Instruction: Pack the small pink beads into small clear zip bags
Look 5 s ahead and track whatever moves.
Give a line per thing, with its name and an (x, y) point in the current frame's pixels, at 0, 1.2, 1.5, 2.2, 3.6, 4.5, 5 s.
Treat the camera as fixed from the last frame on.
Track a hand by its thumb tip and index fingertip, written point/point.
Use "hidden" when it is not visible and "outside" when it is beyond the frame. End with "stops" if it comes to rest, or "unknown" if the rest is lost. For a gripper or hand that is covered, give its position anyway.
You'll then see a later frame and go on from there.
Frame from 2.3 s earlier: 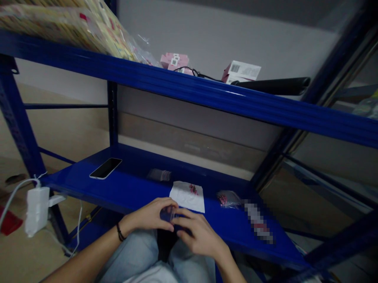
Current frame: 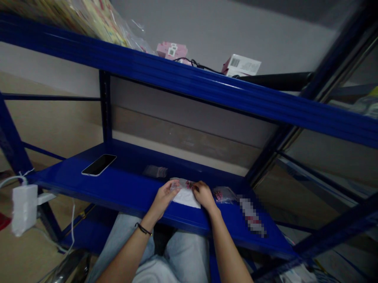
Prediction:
small clear zip bag: (175, 187) (171, 188) (171, 188) (170, 189) (165, 226) (160, 236) (160, 237)
left hand: (180, 188)/(180, 182) (172, 184)/(176, 181) (172, 184)/(176, 181) (172, 185)/(175, 182) (163, 215)/(161, 223) (165, 222)/(164, 227) (165, 225)/(163, 233)
right hand: (195, 188)/(192, 187) (195, 185)/(191, 185) (192, 187)/(191, 187) (195, 187)/(191, 189) (176, 219)/(175, 220) (172, 222)/(170, 222) (171, 228)/(166, 229)

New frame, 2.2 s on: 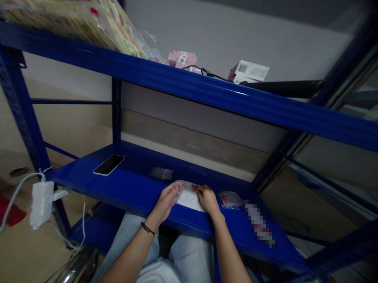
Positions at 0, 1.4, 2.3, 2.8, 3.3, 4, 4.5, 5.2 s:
small clear zip bag: (177, 191) (171, 228) (167, 238) (166, 239) (168, 235) (168, 233) (175, 192) (177, 195)
left hand: (179, 187)/(182, 185) (169, 217)/(167, 225) (171, 224)/(170, 229) (171, 227)/(169, 235) (171, 238)/(173, 234) (169, 248)/(175, 225) (181, 192)/(182, 183) (183, 194)/(184, 187)
right hand: (200, 190)/(197, 192) (182, 222)/(182, 222) (178, 225)/(176, 224) (178, 230)/(172, 231) (176, 238)/(170, 240) (181, 240)/(173, 235) (200, 189)/(195, 189) (199, 190)/(195, 191)

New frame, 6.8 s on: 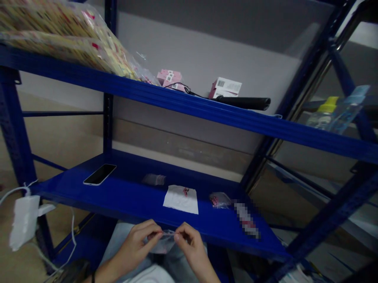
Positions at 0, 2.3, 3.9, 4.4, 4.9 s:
small clear zip bag: (164, 242) (221, 199) stops
small clear zip bag: hidden hidden hidden (159, 178) (163, 213)
left hand: (162, 234)/(163, 239) (149, 199)/(150, 196) (155, 189)/(160, 174) (163, 187)/(164, 172) (170, 228)/(174, 200)
right hand: (174, 234)/(175, 241) (231, 196)/(228, 197) unknown

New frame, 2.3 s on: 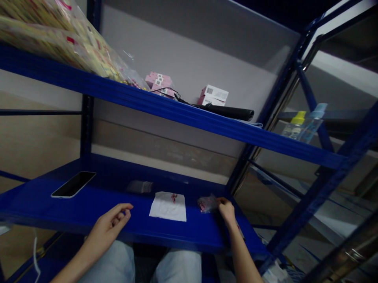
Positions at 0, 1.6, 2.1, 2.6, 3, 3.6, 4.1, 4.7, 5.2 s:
small clear zip bag: hidden hidden (146, 185) (149, 227) (147, 241) (149, 225) (156, 199) (155, 205) (158, 206)
left hand: (133, 213)/(135, 208) (141, 198)/(147, 180) (150, 195)/(151, 179) (157, 243)/(161, 211) (152, 262)/(161, 231) (155, 237)/(159, 218) (162, 200)/(160, 191) (162, 208)/(160, 195) (165, 210)/(163, 197)

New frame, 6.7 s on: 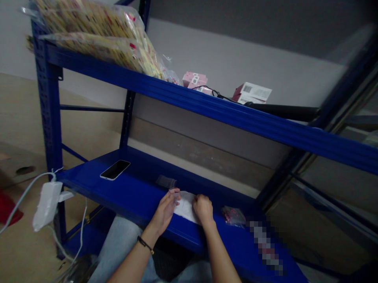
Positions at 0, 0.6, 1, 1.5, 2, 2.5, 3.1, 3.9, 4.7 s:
small clear zip bag: (174, 200) (172, 200) (174, 201) (176, 202) (179, 201) (186, 206) (178, 203) (178, 196) (187, 249)
left hand: (174, 193)/(178, 189) (170, 193)/(177, 190) (176, 196)/(180, 192) (180, 198)/(184, 194) (178, 196)/(182, 193) (183, 201)/(186, 197) (170, 190)/(182, 194) (176, 186)/(181, 186) (188, 231)/(191, 242)
right hand: (198, 199)/(197, 200) (198, 197)/(198, 197) (201, 195)/(198, 194) (196, 190)/(191, 190) (202, 200)/(200, 202) (195, 197)/(188, 190) (201, 199)/(196, 191) (200, 201)/(196, 200) (194, 239)/(191, 243)

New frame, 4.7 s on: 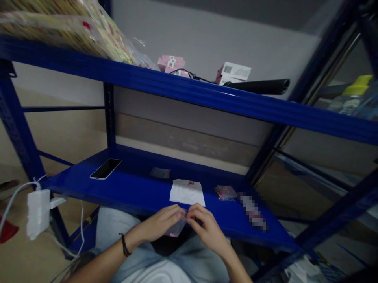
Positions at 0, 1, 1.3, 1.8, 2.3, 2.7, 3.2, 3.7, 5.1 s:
small clear zip bag: (177, 226) (180, 231) (181, 234) (187, 226) (212, 201) (224, 189) stops
small clear zip bag: hidden hidden hidden hidden hidden (165, 173) (173, 182) (175, 190) (173, 188)
left hand: (182, 212)/(187, 221) (179, 218)/(177, 225) (181, 223)/(179, 230) (177, 208)/(172, 216) (157, 173)/(157, 169) (165, 180)/(168, 168) (174, 190)/(180, 180) (181, 198)/(182, 192) (177, 184)/(179, 182)
right hand: (189, 218)/(186, 221) (188, 217)/(189, 226) (183, 224)/(184, 230) (194, 208)/(196, 218) unknown

